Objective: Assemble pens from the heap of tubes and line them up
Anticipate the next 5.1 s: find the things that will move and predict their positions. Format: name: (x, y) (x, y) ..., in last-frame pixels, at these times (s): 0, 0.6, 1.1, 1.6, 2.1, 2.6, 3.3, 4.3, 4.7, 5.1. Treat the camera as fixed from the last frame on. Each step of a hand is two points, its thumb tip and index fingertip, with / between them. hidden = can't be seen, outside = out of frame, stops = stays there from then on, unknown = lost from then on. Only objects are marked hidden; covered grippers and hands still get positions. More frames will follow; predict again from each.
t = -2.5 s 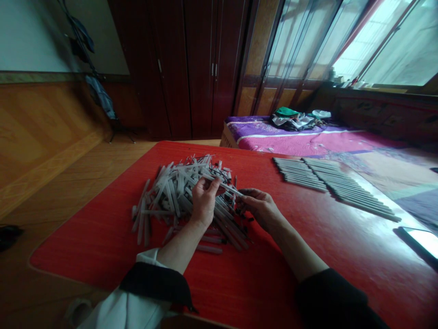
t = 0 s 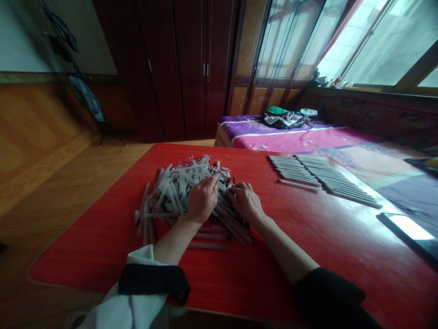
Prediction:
translucent pen tube: (213, 180) (218, 181) (218, 182) (207, 177) (221, 185) (221, 185) (222, 186) (211, 181) (212, 180) (216, 182)
thin black ink refill: hidden hidden hidden (230, 188) (242, 185) (259, 177) (255, 180) hidden hidden hidden
left hand: (216, 184)/(222, 175) (220, 186)/(221, 180) (219, 186)/(221, 182) (211, 179)/(212, 176) (223, 187)/(225, 184) (220, 190)/(222, 187) (220, 191)/(223, 187) (217, 182)/(216, 179) stops
right hand: (228, 195)/(227, 194) (241, 191)/(239, 194) (235, 204)/(233, 204) (238, 196)/(237, 197) (253, 182)/(252, 186) (272, 173)/(271, 177) (269, 174)/(268, 178) (247, 196)/(250, 189) (245, 188)/(242, 187) (238, 194)/(234, 189)

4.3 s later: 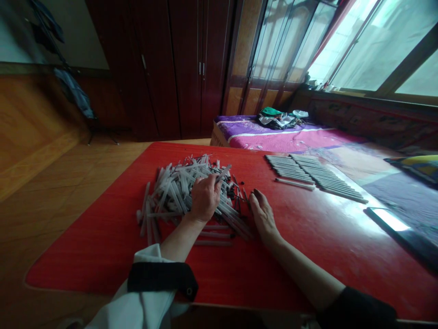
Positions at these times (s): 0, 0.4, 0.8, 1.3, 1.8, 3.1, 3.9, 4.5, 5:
translucent pen tube: (216, 180) (216, 178) (220, 180) (227, 183) (237, 194) (235, 188) (233, 188) stops
small black pen end plug: hidden hidden hidden (241, 187) (244, 194) (257, 182) (251, 183) stops
left hand: (221, 181)/(220, 178) (220, 180)/(220, 178) (223, 182)/(222, 179) (228, 185)/(227, 182) (237, 196)/(239, 193) (236, 193)/(236, 190) (235, 191)/(234, 189) (231, 191)/(233, 187) (228, 191)/(231, 190)
right hand: (251, 194)/(252, 187) (247, 186)/(244, 185) (239, 192)/(235, 187) (243, 190)/(239, 188) (243, 192)/(240, 195) (260, 180)/(257, 177) (255, 184)/(253, 181) (252, 185)/(251, 186) (251, 186)/(249, 185)

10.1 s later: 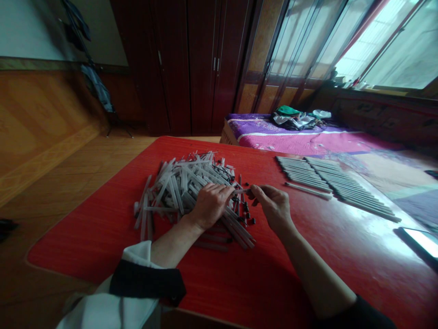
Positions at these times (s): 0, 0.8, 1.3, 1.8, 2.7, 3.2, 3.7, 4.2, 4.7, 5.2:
translucent pen tube: (231, 191) (231, 191) (231, 191) (231, 192) (224, 186) (223, 183) (223, 183) (223, 184) (214, 179) (214, 174)
small black pen end plug: (250, 190) (250, 188) (248, 189) (249, 190) (243, 180) (239, 175) (240, 176) (239, 177) (227, 165) hidden
left hand: (234, 194)/(235, 193) (233, 194)/(235, 191) (232, 194)/(234, 192) (231, 194)/(235, 191) (228, 188)/(228, 186) (226, 185)/(226, 182) (226, 185)/(226, 183) (227, 186)/(226, 183) (223, 179)/(222, 176) (216, 170)/(216, 173)
right hand: (252, 186)/(249, 192) (252, 187)/(248, 187) (249, 189)/(247, 190) (249, 189)/(247, 195) (251, 186)/(244, 189) (230, 205)/(228, 197) (232, 208)/(230, 201) (234, 208)/(235, 205) (248, 191)/(249, 191) (252, 191)/(254, 192)

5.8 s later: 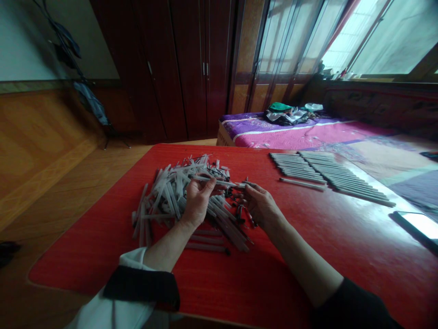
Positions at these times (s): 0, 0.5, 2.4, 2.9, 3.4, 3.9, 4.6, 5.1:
translucent pen tube: (215, 182) (219, 183) (298, 191) (305, 190) (312, 187) (310, 185) (307, 183) (305, 183)
left hand: (217, 178)/(211, 178) (219, 179)/(216, 179) (235, 190)/(227, 178) (236, 194)/(231, 180) (237, 206)/(241, 187) (226, 195)/(232, 180) (236, 209)/(238, 210) (227, 207)/(232, 207)
right hand: (245, 186)/(243, 185) (243, 187)/(241, 185) (316, 182)/(319, 179) (303, 183)/(311, 181) (304, 186)/(312, 185) unknown

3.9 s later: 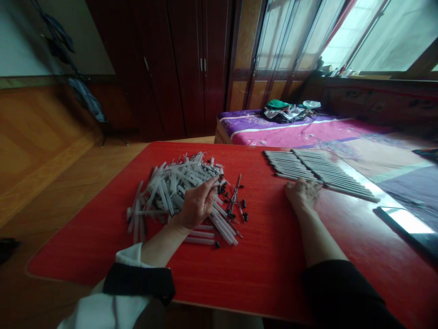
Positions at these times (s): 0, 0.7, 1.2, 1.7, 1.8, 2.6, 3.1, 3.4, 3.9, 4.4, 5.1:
thin black ink refill: hidden hidden hidden hidden hidden hidden hidden hidden (234, 196) (230, 195) (238, 179)
left hand: (215, 192)/(221, 177) (225, 204)/(228, 206) (217, 203)/(222, 203) (211, 188)/(216, 183) (197, 194)/(201, 186) (214, 206)/(218, 201) (215, 197)/(220, 197) (219, 198)/(223, 194) (224, 197)/(225, 196) (211, 193)/(217, 194) (214, 195)/(219, 193)

